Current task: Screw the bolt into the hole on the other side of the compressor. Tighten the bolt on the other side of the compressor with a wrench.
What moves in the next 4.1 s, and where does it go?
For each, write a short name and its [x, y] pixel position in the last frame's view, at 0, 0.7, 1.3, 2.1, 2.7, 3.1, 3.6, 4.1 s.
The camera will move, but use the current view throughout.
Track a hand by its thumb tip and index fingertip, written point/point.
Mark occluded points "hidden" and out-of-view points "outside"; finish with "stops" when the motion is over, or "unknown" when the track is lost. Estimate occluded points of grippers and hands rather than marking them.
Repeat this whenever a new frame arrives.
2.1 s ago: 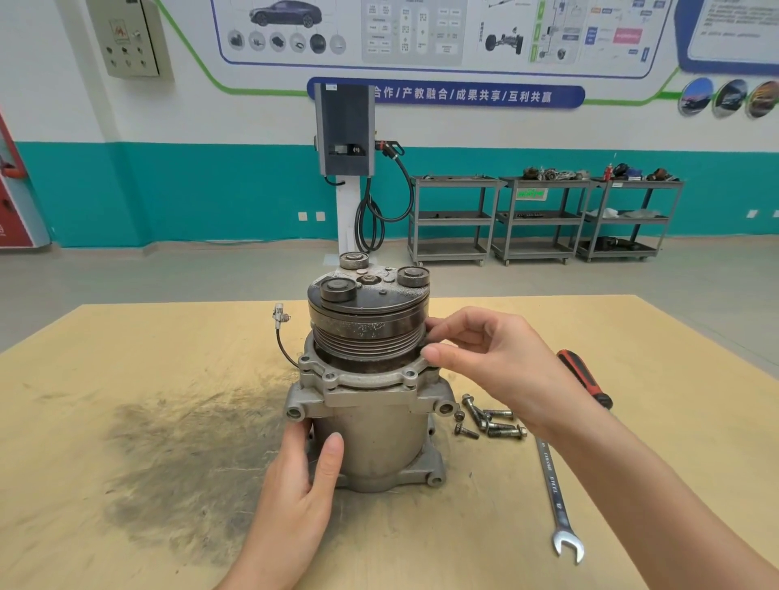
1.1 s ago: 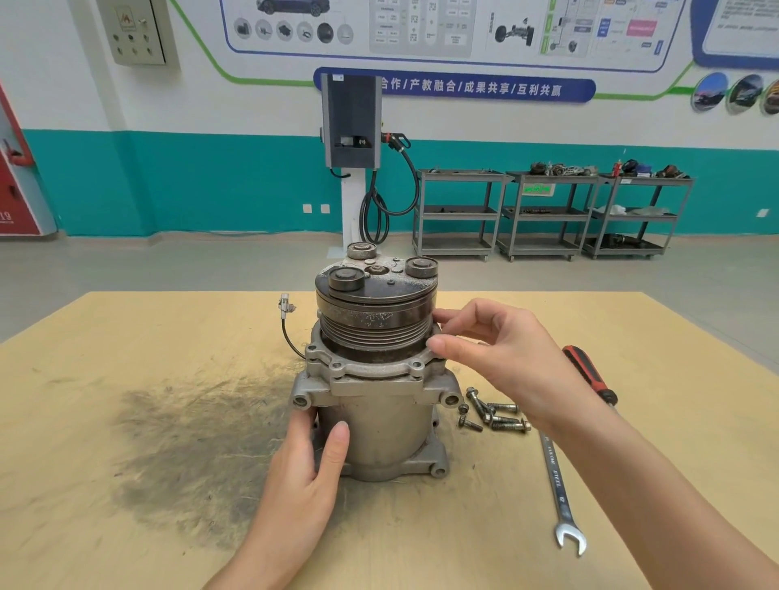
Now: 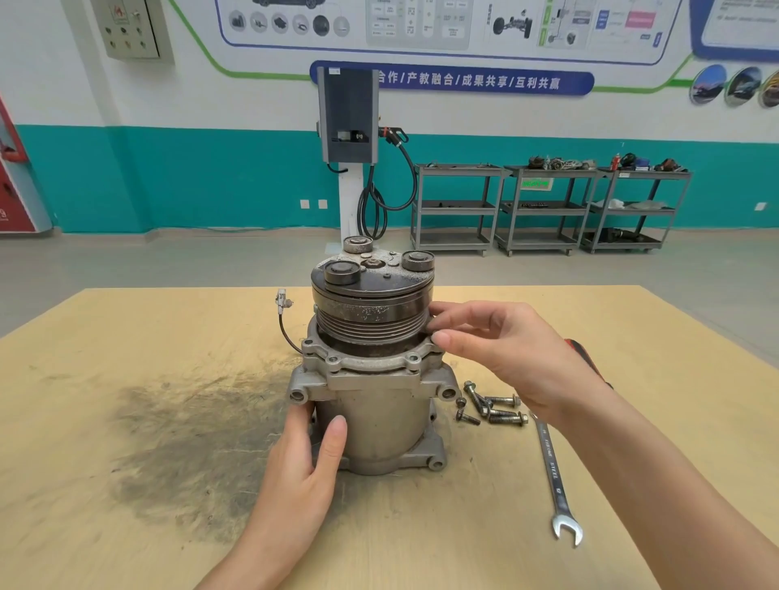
silver open-end wrench: [553, 471] [553, 471] [553, 471] [552, 472] [539, 467] [534, 409] [495, 383] [475, 392]
left hand: [339, 422]/[338, 383] [339, 421]/[336, 377] [339, 420]/[337, 383] [337, 419]/[335, 381] [336, 420]/[334, 380] [338, 419]/[333, 377] [342, 410]/[333, 381] [372, 439]/[320, 390]
right hand: [429, 342]/[429, 331] [424, 336]/[433, 333] [501, 311]/[517, 327] [584, 449]/[575, 465] [554, 443]/[545, 452] [532, 392]/[527, 412] [465, 401]/[469, 404] [454, 407]/[468, 413]

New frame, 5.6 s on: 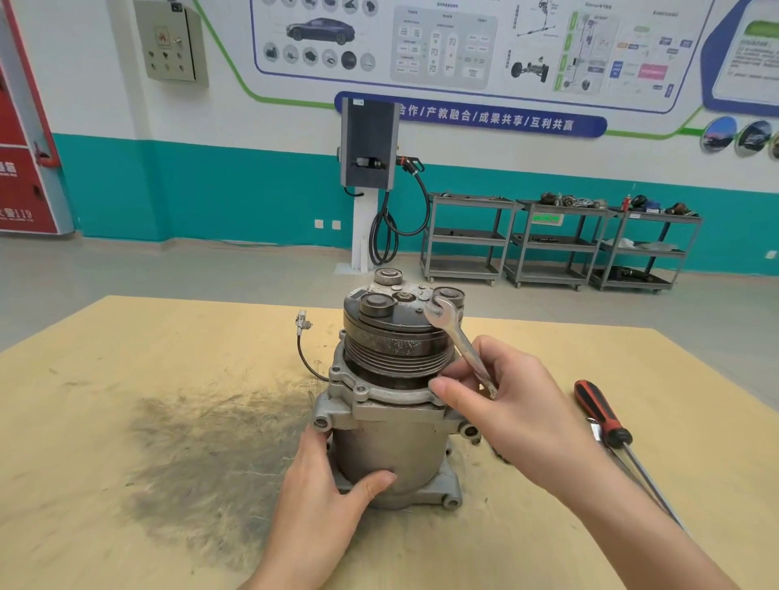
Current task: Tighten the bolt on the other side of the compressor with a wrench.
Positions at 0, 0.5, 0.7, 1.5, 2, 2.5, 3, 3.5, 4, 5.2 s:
silver open-end wrench: [480, 371] [484, 370] [479, 371] [476, 383] [469, 392] stops
right hand: [429, 380]/[445, 384] [424, 384]/[441, 382] [416, 385]/[445, 381] [433, 369]/[454, 390] [418, 375]/[466, 401] [414, 373]/[471, 400] [412, 377]/[476, 401] [418, 376]/[457, 392] stops

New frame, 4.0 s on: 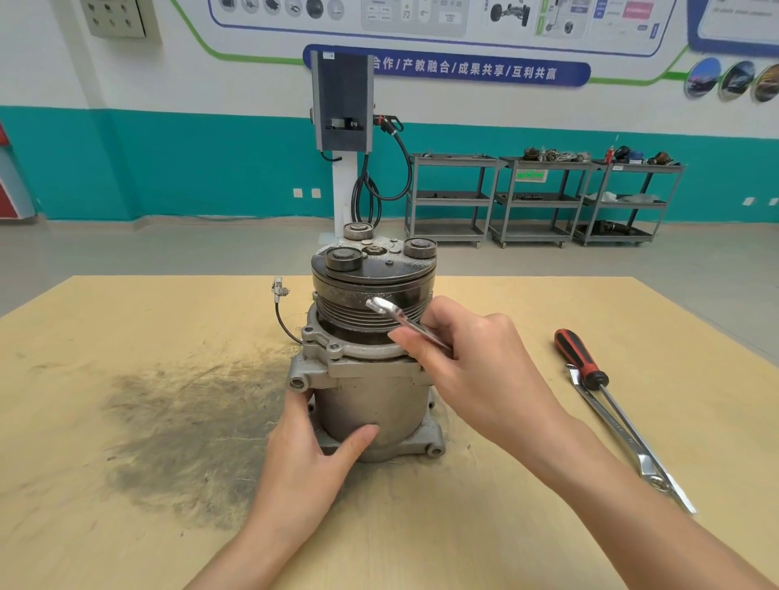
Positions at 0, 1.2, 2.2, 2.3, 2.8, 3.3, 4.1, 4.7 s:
right hand: [393, 329]/[430, 348] [391, 327]/[426, 343] [388, 325]/[431, 344] [393, 325]/[429, 341] [393, 326]/[432, 346] [386, 334]/[447, 353] [398, 325]/[430, 347] [394, 330]/[449, 351]

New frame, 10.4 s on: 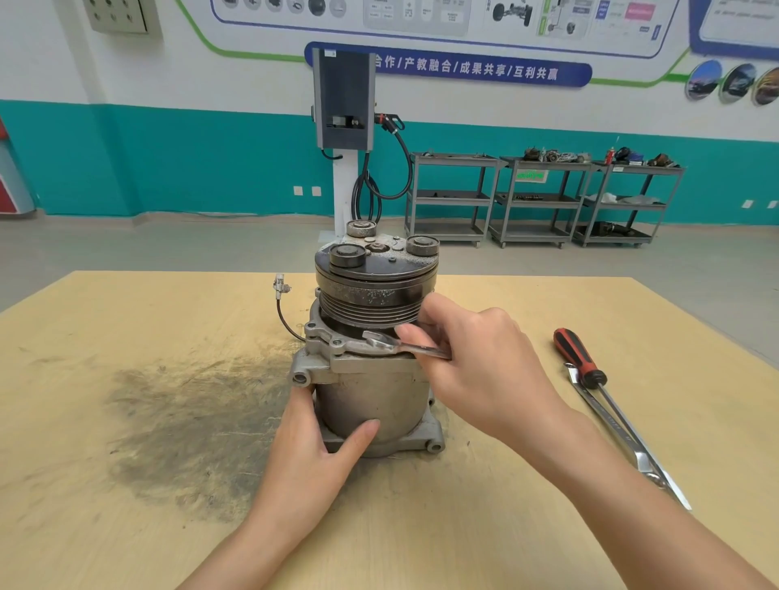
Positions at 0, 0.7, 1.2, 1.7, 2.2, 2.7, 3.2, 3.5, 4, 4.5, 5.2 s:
silver open-end wrench: [444, 354] [445, 356] [446, 360] [447, 363] [445, 358] [443, 356] [448, 352] [443, 354] [445, 357] [447, 377] [449, 363]
right hand: [397, 324]/[425, 338] [397, 326]/[422, 337] [398, 332]/[434, 346] [401, 331]/[426, 340] [397, 328]/[426, 340] [394, 325]/[425, 334] [396, 320]/[435, 344] [395, 322]/[426, 336] [393, 327]/[439, 347] [394, 347]/[434, 347] [407, 328]/[429, 338]

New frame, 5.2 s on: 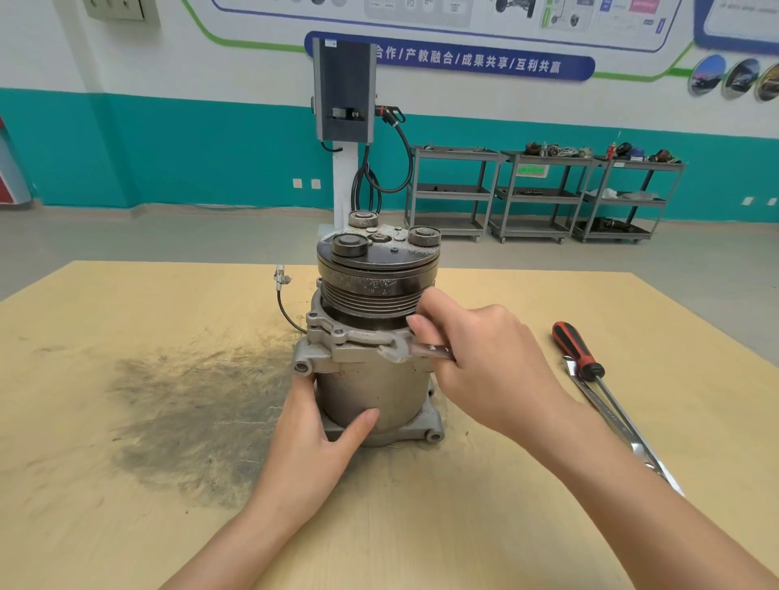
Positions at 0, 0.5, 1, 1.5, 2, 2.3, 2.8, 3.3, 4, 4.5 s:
silver open-end wrench: [449, 353] [447, 343] [514, 284] [536, 265] [547, 262] [523, 263] [500, 278] [545, 304] [485, 284] [502, 276]
right hand: [408, 318]/[430, 328] [395, 310]/[432, 323] [494, 233]/[460, 312] [533, 212]/[489, 271] [510, 266]/[492, 269] [512, 241]/[483, 270] [495, 253]/[475, 279] [517, 278]/[489, 302] [482, 259]/[459, 293] [501, 251]/[473, 286]

